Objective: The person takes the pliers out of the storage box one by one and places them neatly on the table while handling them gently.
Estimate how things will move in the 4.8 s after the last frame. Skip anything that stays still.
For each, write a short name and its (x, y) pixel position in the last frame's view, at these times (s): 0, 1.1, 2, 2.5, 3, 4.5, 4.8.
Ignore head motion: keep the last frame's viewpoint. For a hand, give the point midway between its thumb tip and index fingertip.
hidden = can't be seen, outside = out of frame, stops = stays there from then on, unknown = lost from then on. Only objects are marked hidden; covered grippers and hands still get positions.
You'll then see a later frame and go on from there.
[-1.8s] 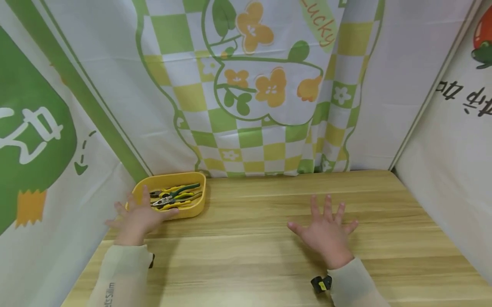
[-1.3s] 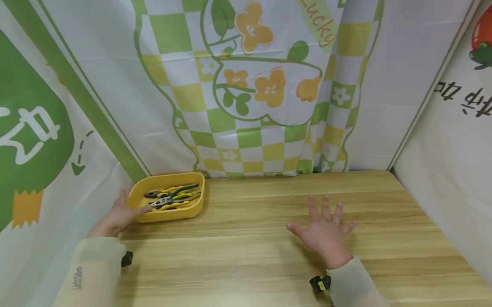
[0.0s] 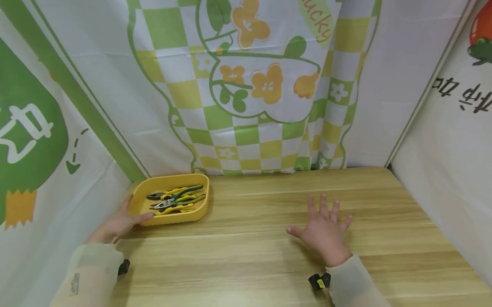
yellow plastic storage box: (169, 200) (190, 204) (218, 210) (232, 216) (245, 223) (261, 232) (262, 232)
yellow and black combination pliers: hidden (189, 217) (216, 223) (226, 230) (236, 239) (252, 248) (252, 247)
green-handled pliers: (176, 200) (195, 205) (222, 211) (234, 217) (248, 223) (265, 233) (265, 233)
yellow and black needle-nose pliers: (173, 205) (192, 209) (218, 214) (230, 220) (243, 228) (259, 236) (259, 236)
left hand: (138, 202) (157, 207) (184, 211) (196, 216) (208, 223) (219, 231) (220, 231)

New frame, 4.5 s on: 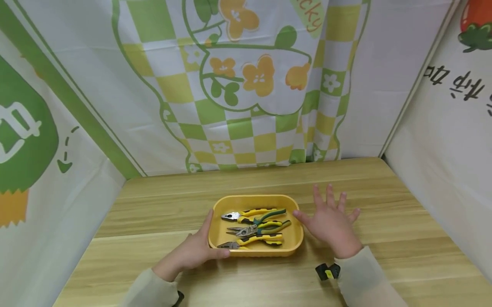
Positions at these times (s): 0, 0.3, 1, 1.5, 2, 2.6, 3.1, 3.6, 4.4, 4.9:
right hand: (297, 195) (298, 194) (303, 176) (288, 180) (276, 199) (264, 219) (262, 229) (264, 235) stops

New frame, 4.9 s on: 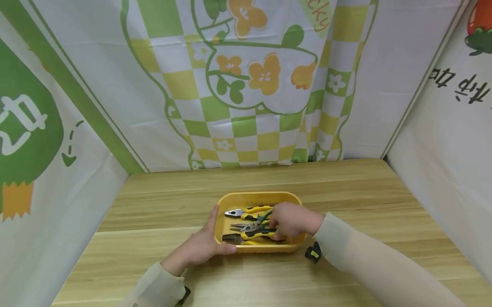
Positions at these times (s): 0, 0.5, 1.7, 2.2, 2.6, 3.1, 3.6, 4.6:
yellow and black combination pliers: (251, 240) (255, 227) (283, 195) (316, 187) (331, 196) (333, 200) (332, 199) (337, 202)
right hand: (264, 232) (271, 226) (292, 206) (320, 199) (333, 208) (336, 214) (329, 207) (330, 213)

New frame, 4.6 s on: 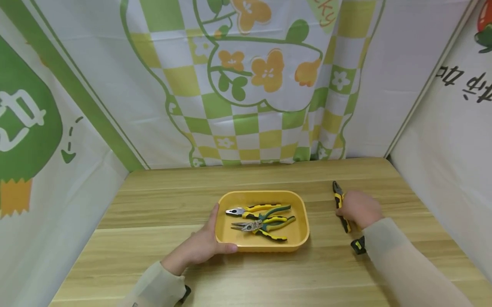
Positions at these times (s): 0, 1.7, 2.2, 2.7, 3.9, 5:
yellow and black combination pliers: (341, 202) hidden hidden (417, 211) stops

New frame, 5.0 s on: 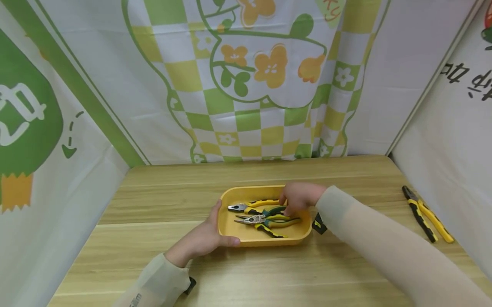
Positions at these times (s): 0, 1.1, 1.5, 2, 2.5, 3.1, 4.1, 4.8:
green-handled pliers: (268, 218) (272, 219) (273, 217) (274, 204) (287, 188) (308, 181) (324, 202) (325, 203)
right hand: (274, 208) (278, 211) (286, 207) (281, 204) (289, 194) (310, 189) (323, 208) (310, 204)

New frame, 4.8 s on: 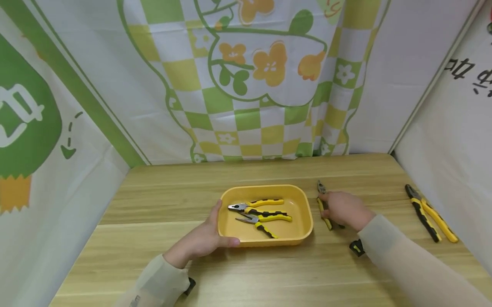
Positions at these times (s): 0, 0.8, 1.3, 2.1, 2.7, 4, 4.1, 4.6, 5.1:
green-handled pliers: (326, 203) (363, 208) (386, 210) (398, 212) (398, 213) (403, 218) stops
right hand: (311, 203) (348, 210) (371, 212) (383, 213) (385, 213) (370, 196) (361, 192) (325, 178) (281, 181)

